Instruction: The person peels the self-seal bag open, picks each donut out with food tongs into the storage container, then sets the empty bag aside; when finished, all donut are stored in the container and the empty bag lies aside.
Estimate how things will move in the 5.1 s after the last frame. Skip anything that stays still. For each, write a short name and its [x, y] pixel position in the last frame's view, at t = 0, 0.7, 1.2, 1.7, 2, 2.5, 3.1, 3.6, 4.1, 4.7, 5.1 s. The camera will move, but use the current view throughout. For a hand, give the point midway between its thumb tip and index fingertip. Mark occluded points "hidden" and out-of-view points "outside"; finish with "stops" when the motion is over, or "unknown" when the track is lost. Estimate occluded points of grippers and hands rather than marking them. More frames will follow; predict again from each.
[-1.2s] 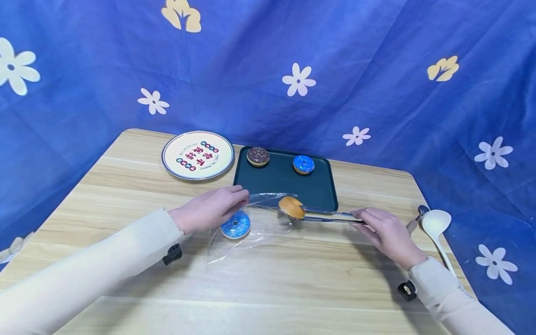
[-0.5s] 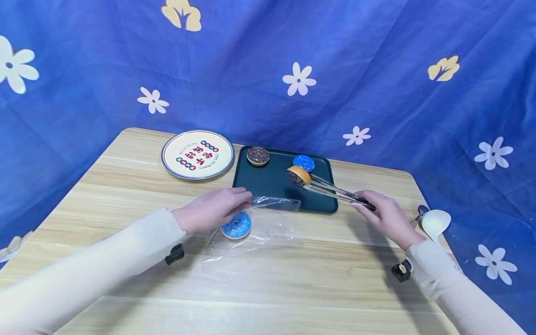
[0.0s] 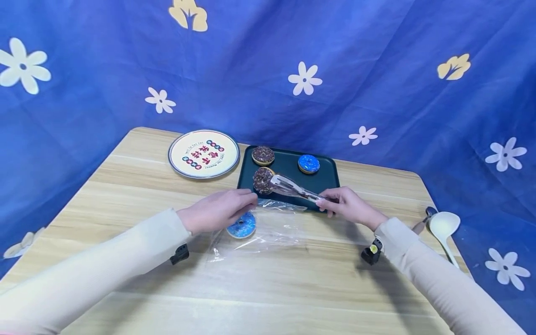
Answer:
light blue frosted donut: [241, 224] [241, 224] [241, 224] [241, 224] [241, 224] [241, 224] [241, 224] [241, 224] [240, 226] [247, 224] [264, 226]
metal food tongs: [300, 192] [299, 198] [304, 197] [323, 193] [340, 201] [343, 224] [311, 225] [290, 223] [285, 223] [290, 225] [309, 228]
right hand: [303, 204] [296, 210] [303, 209] [322, 203] [340, 210] [346, 232] [312, 227] [292, 228] [286, 227] [293, 229] [310, 233]

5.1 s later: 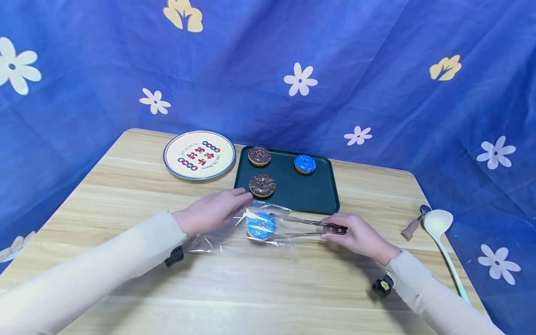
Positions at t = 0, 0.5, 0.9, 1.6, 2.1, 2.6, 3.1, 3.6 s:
light blue frosted donut: [261, 226] [285, 226] [305, 202] [303, 188] stops
metal food tongs: [307, 228] [332, 232] [353, 215] [338, 203] [338, 204] [363, 189] [361, 186] [356, 188]
clear self-seal plastic bag: [245, 229] [245, 229] [244, 230] [243, 231] [242, 232] [242, 243] stops
left hand: [233, 210] [228, 211] [225, 211] [225, 214] [224, 215] [235, 219] [243, 248] [240, 252]
right hand: [307, 232] [332, 236] [350, 224] [337, 214] [338, 216] [357, 202] stops

